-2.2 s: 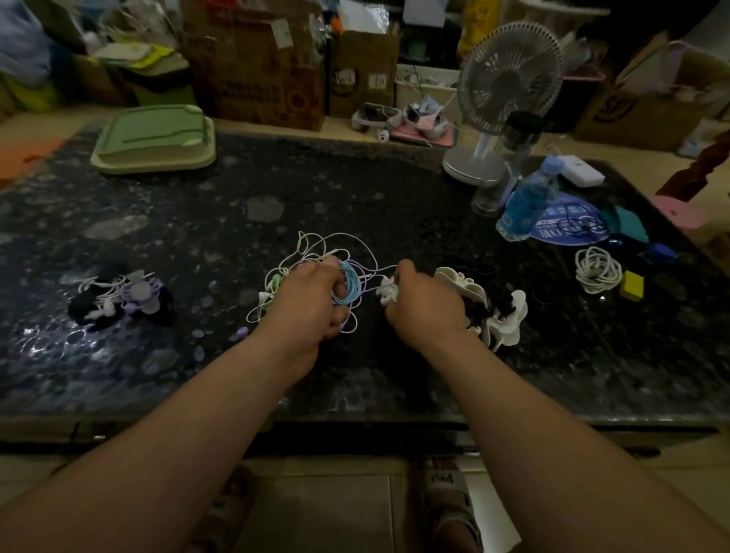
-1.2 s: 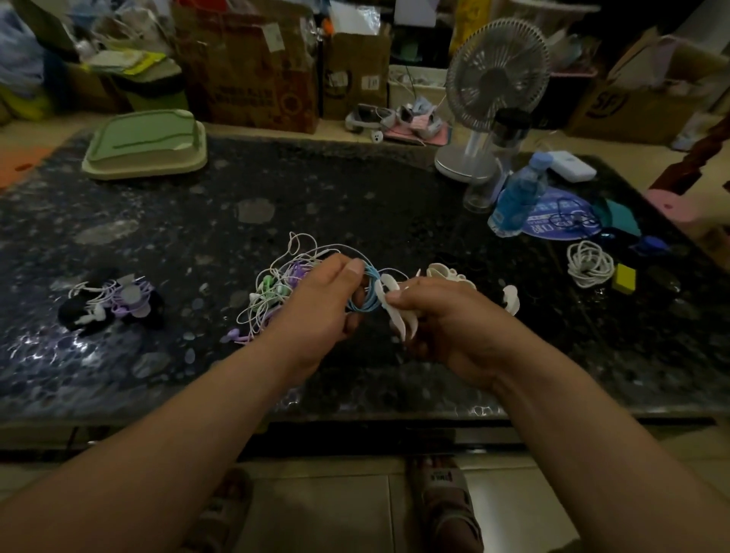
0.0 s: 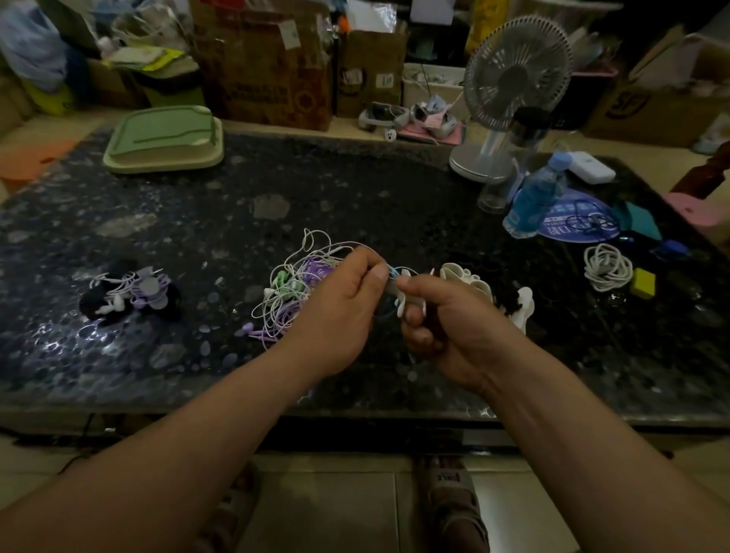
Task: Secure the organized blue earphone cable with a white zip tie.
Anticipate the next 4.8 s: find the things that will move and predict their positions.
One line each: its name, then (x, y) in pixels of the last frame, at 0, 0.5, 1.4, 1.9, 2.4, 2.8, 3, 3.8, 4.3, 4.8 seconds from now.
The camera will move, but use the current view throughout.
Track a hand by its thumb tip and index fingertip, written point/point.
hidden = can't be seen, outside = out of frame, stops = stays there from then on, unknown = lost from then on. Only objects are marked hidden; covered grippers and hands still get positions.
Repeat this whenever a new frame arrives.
blue earphone cable: (391, 277) (393, 293) (374, 308) (372, 299) (367, 298) (370, 290) (373, 278) stops
white zip tie: (403, 294) (404, 300) (395, 314) (398, 304) (389, 314) (390, 305) (388, 297) (397, 289) (401, 284) (390, 265)
left hand: (383, 265)/(389, 282) (387, 269)/(395, 284) (381, 332)/(385, 329) (381, 318)/(382, 309) (385, 319)/(380, 307) (376, 306)/(384, 293) (371, 293)/(389, 283) (373, 282)/(379, 266) (382, 292)/(367, 256) (372, 270)/(365, 259)
right hand: (395, 282)/(405, 307) (401, 282)/(393, 301) (382, 327)/(376, 298) (381, 317)/(385, 296) (397, 308)/(379, 286) (390, 314)/(387, 286) (382, 307)/(382, 274) (376, 306)/(393, 269) (382, 299)/(393, 264) (374, 291)/(381, 254)

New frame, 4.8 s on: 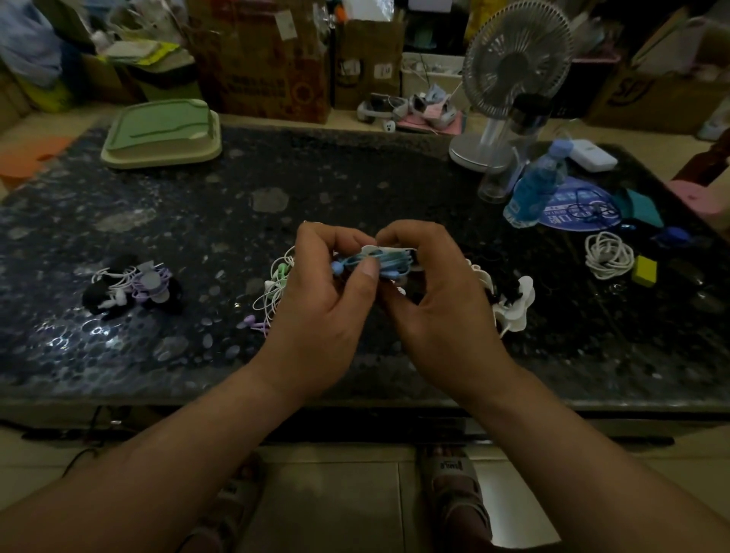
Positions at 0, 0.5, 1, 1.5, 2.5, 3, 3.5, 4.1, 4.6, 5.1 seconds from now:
blue earphone cable: (374, 263) (370, 267) (371, 268) (384, 257) (383, 296) (375, 290) (383, 283) (364, 281) (377, 318) (370, 307)
white zip tie: (389, 253) (375, 251) (376, 251) (399, 277) (383, 305) (378, 272) (378, 273) (380, 291) (376, 327) (374, 316)
left hand: (371, 258)/(364, 247) (372, 257)/(368, 250) (380, 264)/(368, 253) (374, 265)/(382, 252) (401, 307)/(405, 306) (367, 260)/(392, 275) (361, 265)/(390, 281) (373, 285)/(363, 289) (397, 331)/(390, 328) (399, 320)/(387, 312)
right hand: (374, 280)/(380, 242) (376, 276)/(376, 247) (379, 272)/(378, 232) (375, 273)/(381, 247) (394, 282)/(390, 296) (425, 239)/(403, 266) (372, 291)/(378, 312) (385, 308)/(388, 304) (392, 318)/(386, 312) (392, 304)/(380, 298)

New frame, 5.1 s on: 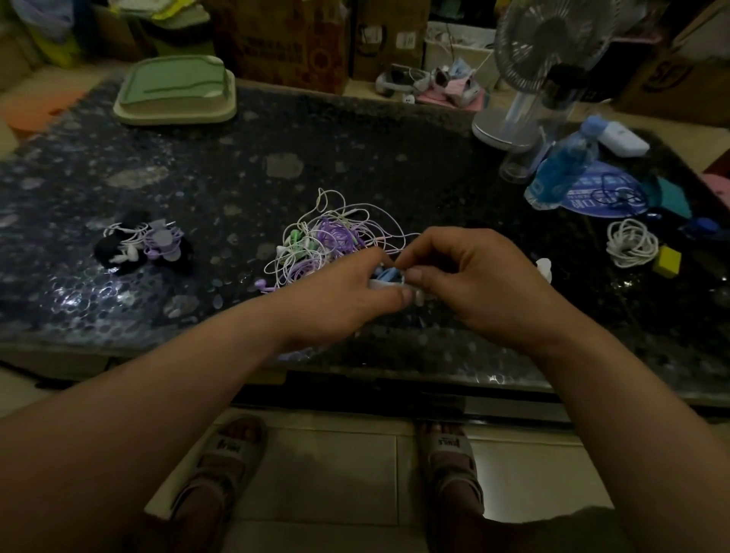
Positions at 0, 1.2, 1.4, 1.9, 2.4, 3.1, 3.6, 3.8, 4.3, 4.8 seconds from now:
blue earphone cable: (386, 275) (389, 270) (389, 266) (374, 255) (387, 271) (358, 273) (342, 274) (348, 276) (354, 275) (351, 269)
white zip tie: (389, 285) (403, 278) (398, 265) (393, 266) (389, 264) (365, 264) (346, 263) (348, 265) (354, 278) (356, 251)
left hand: (414, 290)/(402, 282) (401, 274)/(389, 278) (394, 260)/(388, 273) (394, 269)/(385, 273) (371, 259)/(389, 270) (352, 256)/(365, 267) (339, 261)/(351, 270) (344, 266)/(348, 278) (371, 287)/(355, 283) (349, 263)/(352, 267)
right hand: (409, 274)/(397, 266) (403, 275)/(394, 264) (403, 266)/(390, 251) (393, 273)/(384, 259) (401, 264)/(399, 258) (380, 255)/(362, 243) (353, 247)/(354, 256) (356, 255)/(353, 266) (365, 254)/(363, 261) (377, 235)/(377, 235)

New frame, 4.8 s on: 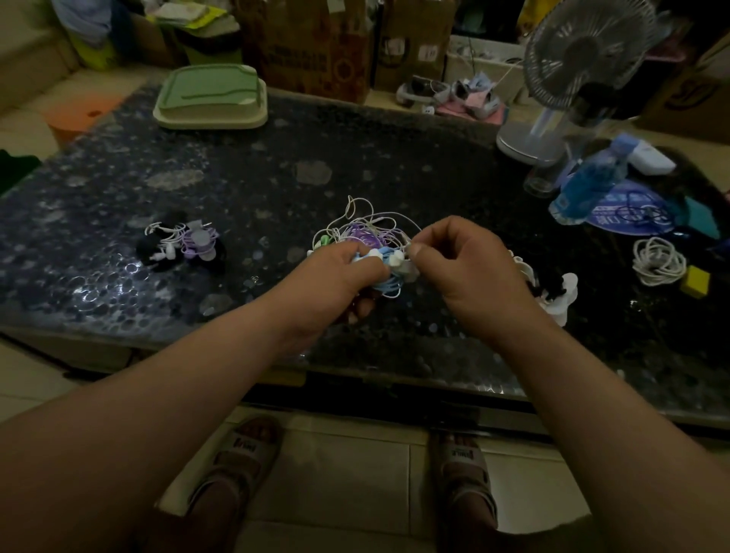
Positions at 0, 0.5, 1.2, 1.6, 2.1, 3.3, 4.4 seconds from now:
blue earphone cable: (386, 276) (380, 276) (379, 288) (386, 294) (389, 306) (256, 246) (171, 240)
white zip tie: (391, 259) (383, 257) (379, 278) (384, 280) (391, 298) (254, 241) (179, 231)
left hand: (384, 270)/(385, 274) (379, 266)/(383, 273) (391, 291)/(382, 295) (398, 294)/(390, 294) (397, 306)/(395, 303) (227, 244)/(233, 232) (270, 245)/(279, 240)
right hand: (413, 244)/(413, 244) (400, 269)/(397, 262) (399, 285)/(402, 281) (410, 280)/(411, 290) (406, 295)/(412, 303) (262, 249)/(265, 243) (352, 225)/(344, 217)

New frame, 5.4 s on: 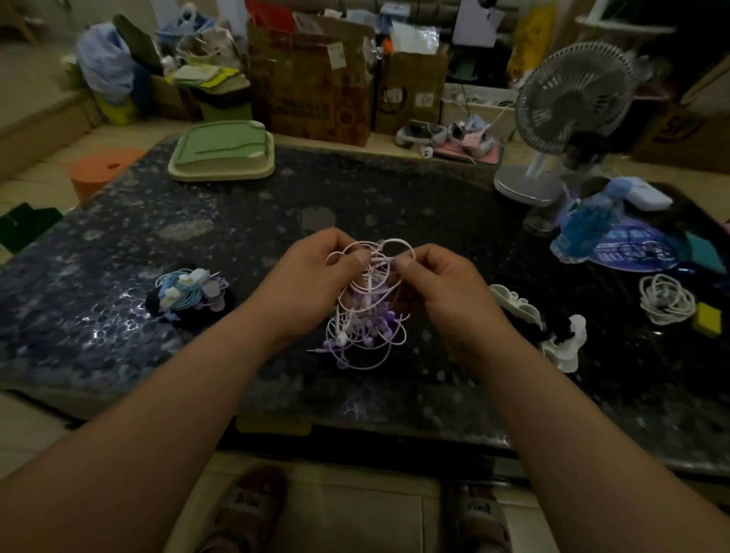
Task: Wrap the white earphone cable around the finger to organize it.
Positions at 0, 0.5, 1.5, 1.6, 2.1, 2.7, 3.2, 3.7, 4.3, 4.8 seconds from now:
white earphone cable: (367, 269) (374, 260) (348, 274) (347, 277) (353, 280) (354, 288) (359, 304) (352, 307) (363, 319) (372, 329)
left hand: (364, 252)/(365, 265) (344, 231)/(364, 238) (344, 229)/(338, 233) (344, 230)/(337, 237) (326, 241)/(330, 246) (329, 251)/(334, 260) (341, 255)/(342, 270) (337, 270)/(343, 283) (330, 252)/(335, 285) (291, 239)/(303, 269)
right hand: (399, 260)/(392, 272) (431, 249)/(405, 250) (406, 277)/(371, 268) (406, 280)/(363, 276) (381, 324)/(373, 314) (374, 315)/(375, 326) (377, 352)/(371, 333) (415, 302)/(409, 319) (468, 279)/(463, 282) (434, 349)/(426, 419)

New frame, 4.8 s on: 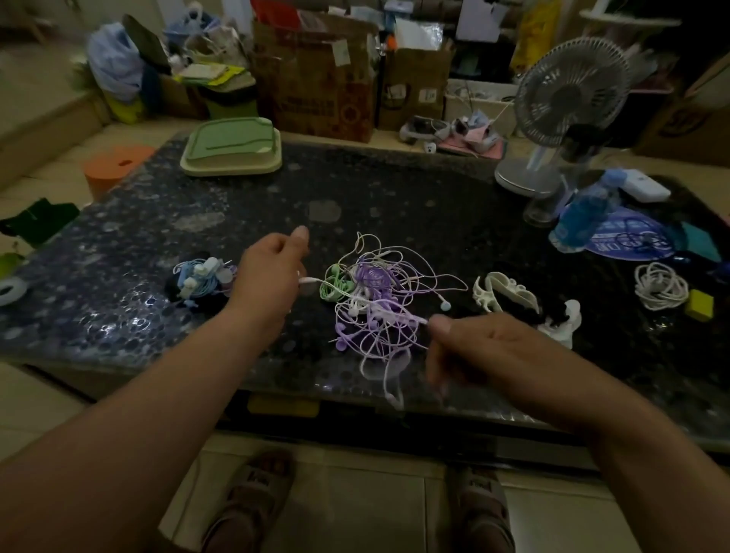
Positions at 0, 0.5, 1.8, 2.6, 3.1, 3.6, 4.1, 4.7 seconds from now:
white earphone cable: (376, 310) (403, 343) (388, 279) (403, 287) (415, 290) (376, 300) (408, 293) (403, 304)
left hand: (301, 226)/(312, 254) (414, 269)/(435, 271) (333, 263)/(329, 279) (385, 295)/(387, 286) (402, 299)/(407, 322) (389, 285)/(389, 307) (377, 285)/(382, 311) (388, 305)/(387, 298)
right hand: (432, 319)/(425, 383) (409, 267)/(393, 301) (462, 259)/(475, 286) (448, 242)/(422, 262) (463, 236)/(445, 256) (401, 280)/(396, 289) (478, 242)/(489, 278) (459, 259)/(460, 252)

